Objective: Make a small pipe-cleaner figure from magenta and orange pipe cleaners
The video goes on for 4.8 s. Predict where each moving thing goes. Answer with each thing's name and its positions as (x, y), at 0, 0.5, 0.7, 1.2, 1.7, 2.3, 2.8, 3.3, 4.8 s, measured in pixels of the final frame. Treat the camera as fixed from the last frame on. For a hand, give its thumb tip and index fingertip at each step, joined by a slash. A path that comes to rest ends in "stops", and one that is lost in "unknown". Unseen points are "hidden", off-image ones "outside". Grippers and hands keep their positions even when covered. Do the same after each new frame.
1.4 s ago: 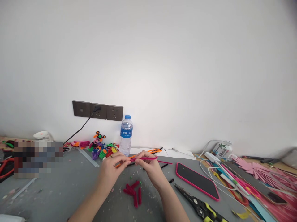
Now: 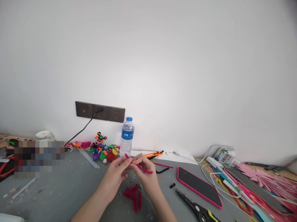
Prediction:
magenta pipe cleaner: (138, 166) (136, 163) (137, 160) (137, 165) (136, 167) (138, 163) (139, 162) (136, 161) (129, 160)
left hand: (132, 157)/(131, 161) (130, 157)/(127, 159) (135, 162)/(131, 164) (136, 163)/(131, 168) (136, 176)/(131, 175) (133, 166)/(133, 168) (131, 165)/(130, 171) (131, 161)/(132, 164) (131, 159)/(130, 162)
right hand: (132, 163)/(134, 167) (133, 162)/(134, 165) (136, 162)/(135, 163) (136, 165)/(138, 168) (134, 171)/(133, 170) (137, 163)/(138, 163) (137, 161)/(137, 162) (138, 160)/(138, 163) (135, 162)/(136, 167)

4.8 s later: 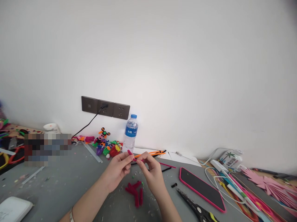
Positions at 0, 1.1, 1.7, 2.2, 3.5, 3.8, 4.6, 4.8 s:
magenta pipe cleaner: (132, 157) (135, 174) (135, 182) (136, 170) (135, 162) (135, 162) (137, 163) (138, 164)
left hand: (135, 156)/(133, 159) (139, 179)/(133, 180) (136, 191)/(133, 191) (138, 173)/(137, 182) (135, 164)/(136, 170) (134, 165)/(134, 171) stops
right hand: (139, 159)/(138, 164) (137, 176)/(139, 175) (135, 186)/(134, 181) (137, 170)/(136, 169) (138, 161)/(137, 164) (138, 159)/(136, 165) (138, 159)/(141, 178) (142, 156)/(142, 174)

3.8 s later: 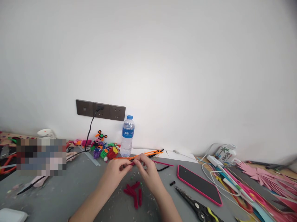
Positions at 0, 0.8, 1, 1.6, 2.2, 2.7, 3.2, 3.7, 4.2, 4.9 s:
magenta pipe cleaner: (133, 163) (134, 164) (135, 165) (132, 179) (136, 180) (136, 160) (132, 160) (139, 182) (132, 189) (135, 182)
left hand: (132, 165)/(132, 172) (133, 163)/(131, 171) (132, 164)/(131, 171) (130, 178)/(135, 180) (132, 174)/(135, 180) (128, 164)/(131, 168) (130, 159)/(129, 160) (136, 183)/(135, 186) (125, 192)/(128, 194) (134, 182)/(133, 185)
right hand: (135, 159)/(134, 165) (135, 160)/(139, 178) (139, 156)/(140, 175) (154, 162)/(148, 157) (151, 155)/(147, 154) (139, 155)/(137, 163) (132, 161)/(129, 162) (143, 152)/(140, 156) (145, 157)/(142, 151) (149, 157)/(144, 152)

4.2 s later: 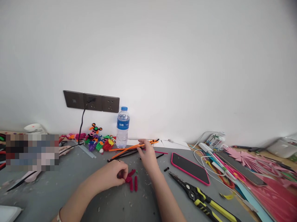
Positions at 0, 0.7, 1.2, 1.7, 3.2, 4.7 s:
magenta pipe cleaner: (127, 178) (130, 172) (122, 171) stops
orange pipe cleaner: (135, 147) (135, 147) (137, 146) (134, 145) (132, 150) (128, 149)
bunch of black pipe cleaners: (131, 152) (131, 152) (134, 150) (134, 143) (129, 147) (134, 129)
left hand: (121, 180)/(124, 182) (130, 172)/(129, 174) (122, 161)/(125, 161) (117, 147)/(119, 148) (116, 158)/(123, 151) (115, 144)/(117, 143)
right hand: (140, 148)/(138, 142) (145, 147)/(139, 143) (148, 154)/(143, 150) (139, 146)/(142, 147) (141, 141)/(139, 141) (137, 143)/(134, 141)

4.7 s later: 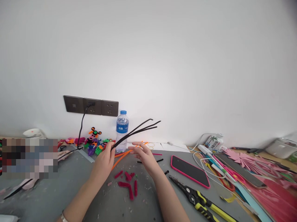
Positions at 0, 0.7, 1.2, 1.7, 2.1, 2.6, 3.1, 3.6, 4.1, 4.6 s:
orange pipe cleaner: (128, 152) (131, 151) (130, 150) (129, 152) (123, 135) (138, 148) (129, 133) (140, 155) (129, 159) (132, 160)
orange pipe cleaner: (126, 154) (129, 151) (129, 151) (128, 152) (124, 135) (138, 147) (127, 132) (132, 145) (130, 157) (132, 160)
bunch of black pipe cleaners: (133, 133) (155, 143) (156, 144) (168, 160) stops
left hand: (114, 148)/(117, 146) (120, 158)/(120, 161) (113, 156)/(115, 159) (113, 159)/(113, 161) (111, 146)/(112, 150) (123, 155)/(123, 163) (116, 148)/(119, 152) (126, 155)/(133, 160) (130, 159)/(134, 170) (132, 164)/(136, 177)
right hand: (136, 146)/(133, 144) (158, 138)/(150, 142) (153, 139)/(153, 146) (152, 139)/(150, 137) (146, 141)/(144, 140) (144, 141)/(142, 139) (142, 142)/(138, 141) (148, 139)/(144, 145) (135, 144)/(129, 147) (143, 141)/(137, 143)

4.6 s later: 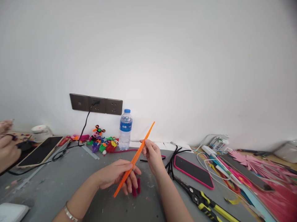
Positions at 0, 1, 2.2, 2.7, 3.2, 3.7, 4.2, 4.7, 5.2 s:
orange pipe cleaner: (136, 158) (134, 145) (129, 154) (131, 154) (140, 141) (131, 135) (136, 130) (137, 130) (139, 132)
orange pipe cleaner: (136, 158) (134, 145) (129, 154) (131, 154) (140, 141) (143, 141) (137, 150) stops
left hand: (136, 162)/(140, 175) (131, 153)/(129, 161) (131, 149)/(130, 160) (133, 151)/(132, 161) (131, 151)/(133, 158) (122, 151)/(123, 153) (126, 146)/(126, 151) (127, 147)/(128, 151) (126, 147)/(128, 151)
right hand: (146, 139)/(140, 142) (142, 145)/(137, 145) (131, 151)/(131, 151) (132, 149)/(131, 154) (146, 141)/(144, 150) (148, 140)/(148, 148) (146, 141)/(142, 141) (154, 138)/(143, 146) (143, 142)/(142, 141)

